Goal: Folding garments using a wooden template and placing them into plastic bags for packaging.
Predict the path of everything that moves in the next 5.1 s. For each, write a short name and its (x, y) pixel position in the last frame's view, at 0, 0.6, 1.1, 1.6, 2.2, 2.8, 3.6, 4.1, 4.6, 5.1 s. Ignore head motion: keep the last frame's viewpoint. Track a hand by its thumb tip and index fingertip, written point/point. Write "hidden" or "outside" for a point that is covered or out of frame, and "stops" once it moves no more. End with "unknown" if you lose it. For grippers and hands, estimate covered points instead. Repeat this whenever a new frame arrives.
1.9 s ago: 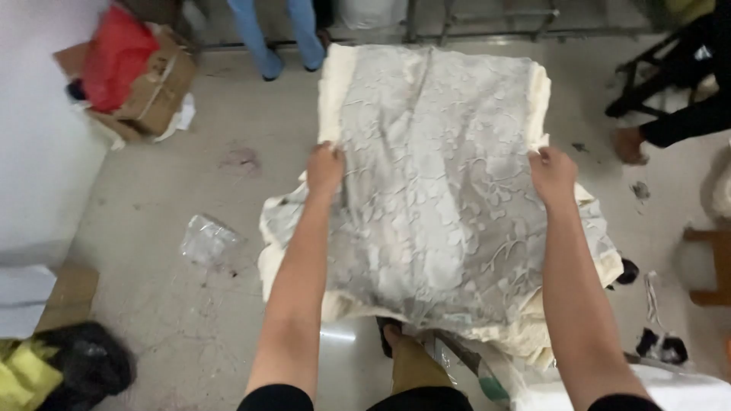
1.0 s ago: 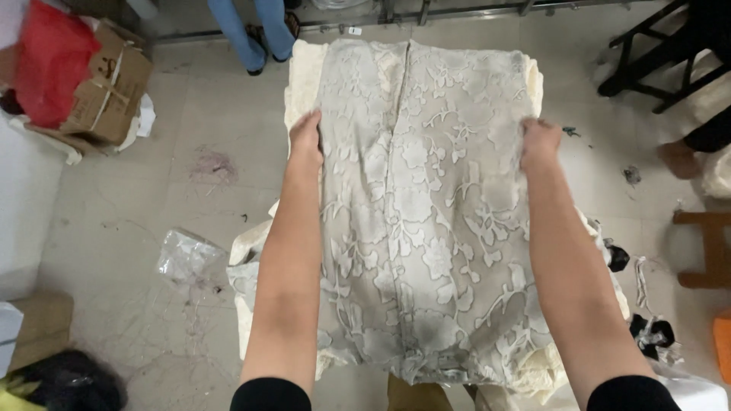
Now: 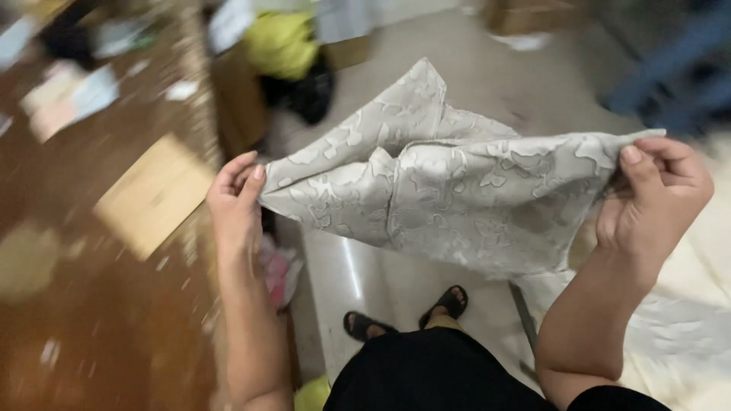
grey floral-patterned garment: (440, 188) (29, 273) outside outside (80, 284) (92, 284) (90, 290) (81, 287) (111, 279) (109, 280)
left hand: (263, 167)/(255, 154) outside outside outside (139, 399)/(132, 399) (148, 286)/(144, 292) (130, 345)/(123, 350) (112, 394)/(112, 401) (155, 388)/(145, 405) (164, 361)/(147, 363)
right hand: (625, 150)/(641, 147) (183, 39)/(177, 28) unknown

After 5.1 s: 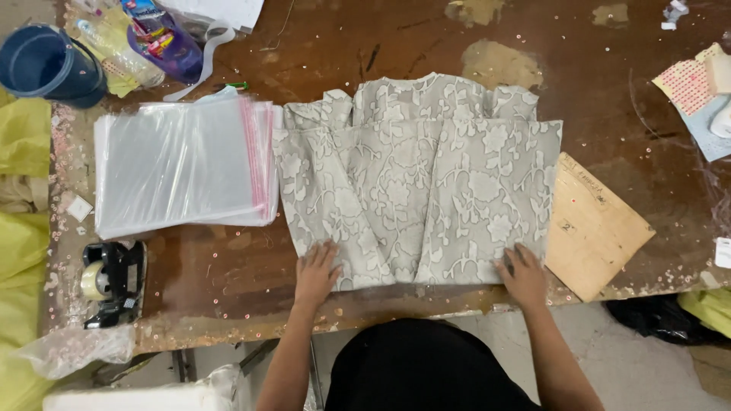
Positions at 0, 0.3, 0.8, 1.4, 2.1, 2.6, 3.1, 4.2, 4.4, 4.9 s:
grey floral-patterned garment: (416, 186) (415, 191) (408, 187) (415, 184) (413, 182) (416, 196) (416, 198) stops
wooden folding template board: (591, 225) (591, 225) (591, 225) (591, 225) (591, 225) (591, 225) (593, 232) (419, 130) (415, 121) (414, 120)
left hand: (341, 266)/(338, 246) (344, 185)/(343, 173) (323, 114)/(308, 105) (320, 237)/(303, 234) (312, 250)/(312, 242) (317, 278)/(300, 269) (425, 309)/(430, 287) (375, 144)/(367, 136) (376, 141)/(366, 132) (322, 276)/(295, 272)
right hand: (497, 263)/(506, 248) (488, 196)/(494, 187) (446, 110)/(454, 100) (532, 246)/(539, 251) (517, 240)/(523, 230) (528, 280)/(536, 273) (587, 292)/(592, 307) (457, 95)/(467, 82) (424, 148)/(425, 129) (385, 164)/(389, 147)

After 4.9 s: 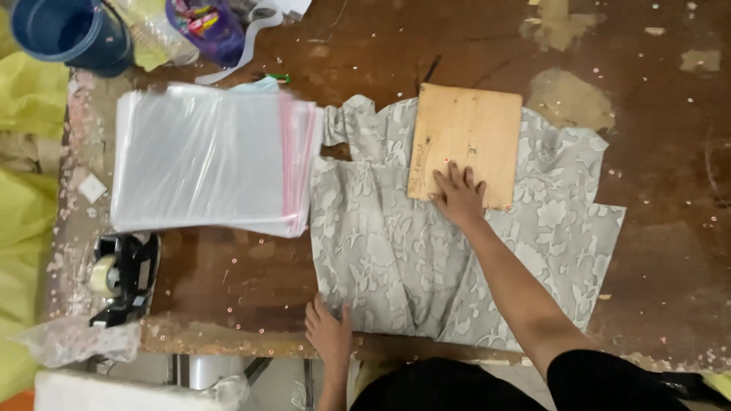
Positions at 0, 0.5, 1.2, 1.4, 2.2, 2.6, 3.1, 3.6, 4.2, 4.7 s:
grey floral-patterned garment: (457, 234) (463, 231) (505, 240) (503, 235) (505, 234) (504, 216) (506, 234) (506, 242) (503, 242) (484, 240)
wooden folding template board: (466, 145) (474, 127) stops
left hand: (346, 303)/(318, 294) (353, 315)/(352, 294) (469, 367)/(474, 343) (423, 346)/(431, 314) (442, 298)/(445, 285) (448, 277)/(452, 261) (448, 270)/(454, 258) (457, 332)/(460, 310) (434, 279)/(435, 272) (571, 370)/(578, 334)
right hand: (431, 192)/(437, 173) (347, 186)/(367, 149) (476, 298)/(497, 294) (472, 313)/(473, 313) (410, 171)/(417, 164) (378, 133)/(378, 127) (632, 182)/(638, 176) (635, 206)/(642, 202) (477, 303)/(478, 292) (595, 220)/(616, 217)

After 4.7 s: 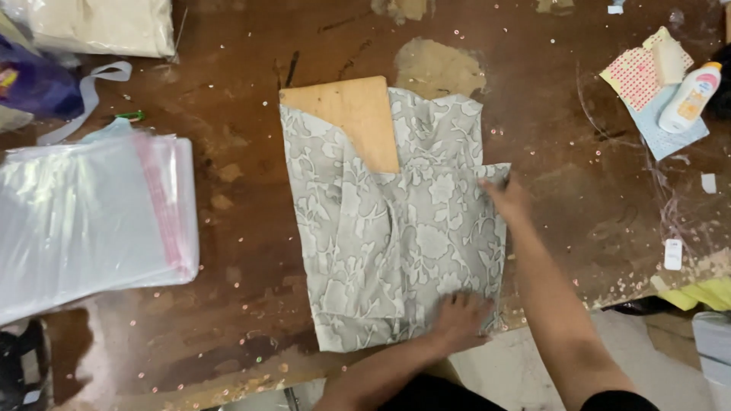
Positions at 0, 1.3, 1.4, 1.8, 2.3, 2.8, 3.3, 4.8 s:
grey floral-patterned garment: (397, 223) (366, 218) (367, 220) (347, 223) (346, 221) (336, 220) (339, 219) (356, 217)
left hand: (486, 335)/(488, 298) (376, 323)/(365, 302) (366, 315)/(368, 305) (339, 332)/(335, 324) (364, 217)/(362, 197) (185, 217)/(178, 215) (306, 169)/(308, 143) (315, 324)/(331, 316)
right hand: (480, 181)/(503, 172) (439, 161)/(467, 161) (435, 155)/(452, 154) (274, 247)/(270, 224) (346, 293)/(349, 270) (344, 292)/(346, 269) (346, 292)/(349, 267) (414, 307)/(400, 298)

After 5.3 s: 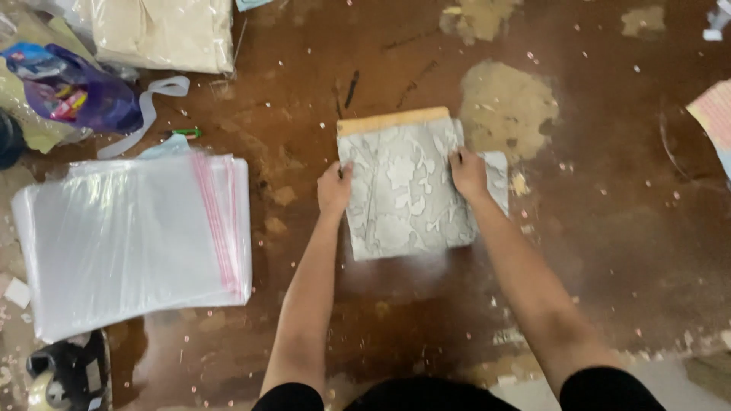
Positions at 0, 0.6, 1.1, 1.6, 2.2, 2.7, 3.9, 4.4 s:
grey floral-patterned garment: (408, 192) (410, 205) (412, 293) (423, 288) (410, 306) (395, 318) (409, 301) (493, 359)
wooden folding template board: (394, 121) (411, 192) (430, 337) (435, 328) (568, 372) (586, 221) stops
clear plastic bag: hidden hidden hidden hidden hidden hidden (283, 207) (377, 234)
left hand: (348, 164)/(349, 172) (331, 233)/(325, 231) (371, 327)/(375, 316) (446, 269)/(454, 249) (430, 292)/(441, 274) (374, 330)/(352, 323) (308, 254)/(307, 242) (428, 302)/(430, 280)
right hand: (452, 150)/(452, 157) (469, 196)/(473, 176) (451, 283)/(448, 259) (429, 336)/(425, 336) outside (427, 298)/(439, 265) (409, 293)/(423, 281) (482, 352)/(492, 340)

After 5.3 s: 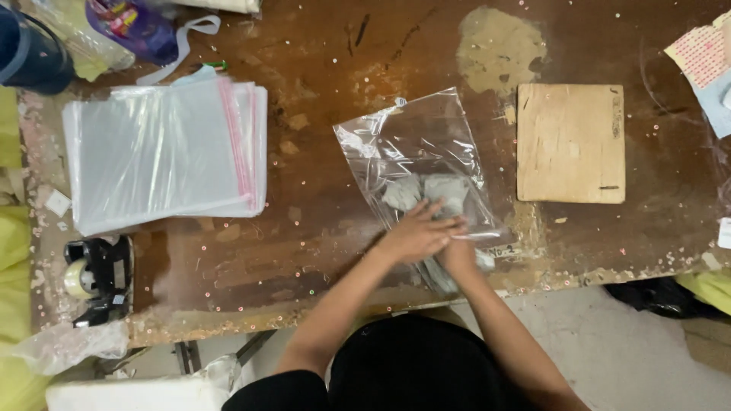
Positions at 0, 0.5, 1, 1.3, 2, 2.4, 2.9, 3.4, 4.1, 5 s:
grey floral-patterned garment: (434, 217) (402, 178) (402, 197) (409, 184) (433, 160) (420, 154) (420, 154) (420, 154) (420, 154) (401, 176)
clear plastic bag: (417, 177) (405, 185) (405, 198) (410, 189) (434, 168) (424, 151) (420, 174) (418, 173) (414, 174) (400, 177)
left hand: (451, 244)/(466, 235) (437, 251)/(438, 231) (377, 217)/(358, 215) (396, 190)/(382, 176) (391, 231)/(380, 211) (378, 216)/(375, 211) (382, 235)/(385, 234) (371, 230)/(375, 230) (354, 224)/(358, 224) (351, 226)/(346, 222)
right hand: (433, 238)/(440, 235) (400, 205)/(412, 183) (408, 242)/(415, 217) (431, 225)/(448, 204) (449, 224)/(462, 222) (431, 221)/(439, 206) (392, 258)/(387, 255) (401, 276)/(401, 269) (469, 331)/(467, 324) (462, 217)/(467, 217)

